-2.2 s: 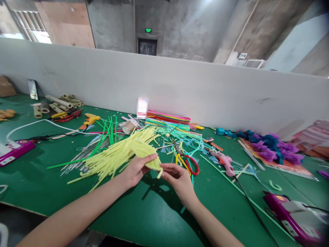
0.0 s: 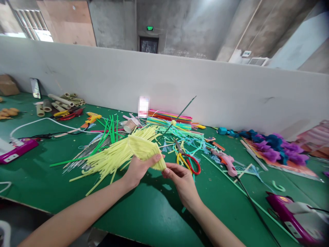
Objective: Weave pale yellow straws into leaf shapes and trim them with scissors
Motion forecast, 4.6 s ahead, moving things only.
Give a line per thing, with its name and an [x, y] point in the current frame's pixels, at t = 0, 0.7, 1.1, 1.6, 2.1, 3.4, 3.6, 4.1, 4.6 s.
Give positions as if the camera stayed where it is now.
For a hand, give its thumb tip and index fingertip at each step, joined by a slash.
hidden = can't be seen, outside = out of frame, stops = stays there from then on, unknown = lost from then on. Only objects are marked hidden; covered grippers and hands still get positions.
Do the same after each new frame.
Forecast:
pale yellow woven leaf: [148, 151] [147, 151] [154, 158] [155, 159] [152, 158] [148, 151] [148, 151] [150, 152] [154, 158]
left hand: [161, 156]/[160, 152] [155, 151]/[153, 146] [163, 160]/[164, 158] [164, 162]/[165, 160] [160, 156]/[161, 155] [158, 153]/[156, 151] [158, 153]/[157, 151] [151, 146]/[154, 146] [157, 151]/[161, 155]
right hand: [165, 170]/[163, 166] [175, 164]/[181, 151] [169, 172]/[167, 160] [170, 173]/[169, 159] [174, 170]/[173, 159] [160, 176]/[159, 168] [161, 177]/[161, 173] [181, 159]/[167, 163] [162, 175]/[163, 178]

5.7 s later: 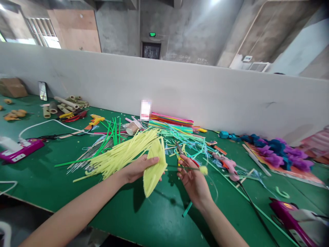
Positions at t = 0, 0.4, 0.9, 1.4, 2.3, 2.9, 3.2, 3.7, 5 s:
pale yellow woven leaf: [154, 169] [150, 170] [148, 178] [149, 183] [150, 181] [150, 180] [151, 182] stops
pink hot glue gun: [229, 164] [229, 164] [229, 164] [229, 164] [229, 164] [233, 160] [230, 148] [227, 149] [189, 158]
left hand: [160, 158]/[163, 167] [159, 162]/[163, 162] [161, 174]/[162, 168] [162, 188]/[164, 179] [162, 179]/[163, 171] [166, 174]/[167, 163] [167, 176]/[170, 168] [166, 174]/[165, 170] [166, 173]/[162, 174]
right hand: [188, 160]/[183, 156] [179, 162]/[172, 163] [168, 173]/[165, 165] [176, 162]/[172, 165] [219, 153]/[233, 154] [227, 160]/[241, 168] [221, 154]/[234, 153] [215, 155]/[225, 155] [189, 168]/[192, 168]

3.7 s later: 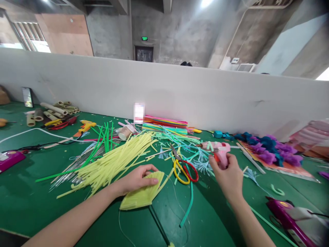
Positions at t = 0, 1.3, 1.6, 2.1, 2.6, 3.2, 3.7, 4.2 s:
pink hot glue gun: [220, 151] [183, 163] stops
left hand: [160, 181]/[159, 176] [159, 180]/[155, 181] stops
right hand: [209, 156]/[219, 156] [184, 171]/[188, 171] stops

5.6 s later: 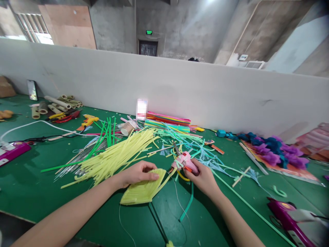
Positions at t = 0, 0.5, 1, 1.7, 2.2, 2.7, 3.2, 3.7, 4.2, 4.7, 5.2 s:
pink hot glue gun: [185, 161] [203, 153] [213, 159] [216, 162] stops
left hand: [160, 177]/[156, 179] [161, 177]/[157, 179] [161, 176]/[155, 179] [162, 177]/[154, 182] [162, 177]/[153, 182] [161, 174]/[158, 178] [159, 171]/[156, 174] [159, 171]/[156, 174] [160, 172]/[158, 172] stops
right hand: [185, 170]/[189, 170] [199, 159]/[204, 165] [205, 156]/[211, 154] [173, 164]/[172, 166] [173, 166]/[171, 167] [167, 180]/[162, 178] [162, 185]/[157, 182] [164, 184]/[158, 179] [167, 167]/[166, 176] [165, 169]/[163, 175] [165, 170]/[164, 175]

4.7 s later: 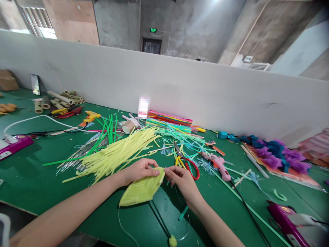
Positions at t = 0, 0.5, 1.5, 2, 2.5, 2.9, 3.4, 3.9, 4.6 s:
pale yellow woven leaf: [142, 187] [143, 187] [143, 187] [145, 187] [146, 187] [144, 184] [140, 180] [139, 177] [138, 172]
scissors with red and yellow handles: [184, 161] [184, 161] [184, 161] [184, 161] [184, 161] [183, 162] [196, 161] [199, 159] [180, 173]
left hand: [161, 173]/[159, 173] [161, 173]/[160, 173] [162, 172]/[160, 173] [161, 184]/[164, 170] [163, 188]/[161, 178] [161, 180]/[160, 173] [157, 177]/[158, 165] [156, 173]/[160, 158] [152, 163]/[157, 154]
right hand: [166, 168]/[164, 174] [166, 169]/[165, 174] [167, 168]/[165, 174] [167, 168]/[166, 174] [169, 165]/[167, 172] [185, 168]/[187, 158] [195, 169]/[191, 158] [193, 170]/[199, 147] [186, 173]/[177, 164]

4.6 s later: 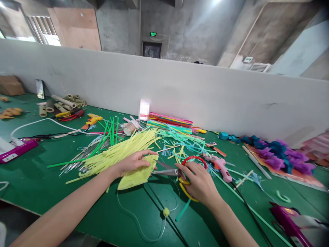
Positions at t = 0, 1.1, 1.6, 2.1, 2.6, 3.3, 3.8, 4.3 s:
pale yellow woven leaf: [139, 173] [140, 176] [140, 176] [139, 178] [139, 178] [139, 178] [139, 181] [140, 183]
scissors with red and yellow handles: [181, 174] [184, 169] [184, 169] [184, 170] [181, 169] [185, 166] [188, 170] [188, 170]
left hand: [153, 164]/[158, 155] [154, 168]/[160, 158] [153, 167]/[158, 159] [153, 168]/[158, 160] [152, 169]/[158, 160] [154, 170]/[158, 162] [156, 176]/[159, 172] [157, 177]/[160, 175]
right hand: [186, 174]/[177, 165] [180, 172]/[179, 160] [187, 172]/[179, 162] [185, 170]/[181, 162] [177, 171]/[182, 169] [178, 168]/[187, 166] [166, 160]/[166, 169] [161, 164]/[161, 170]

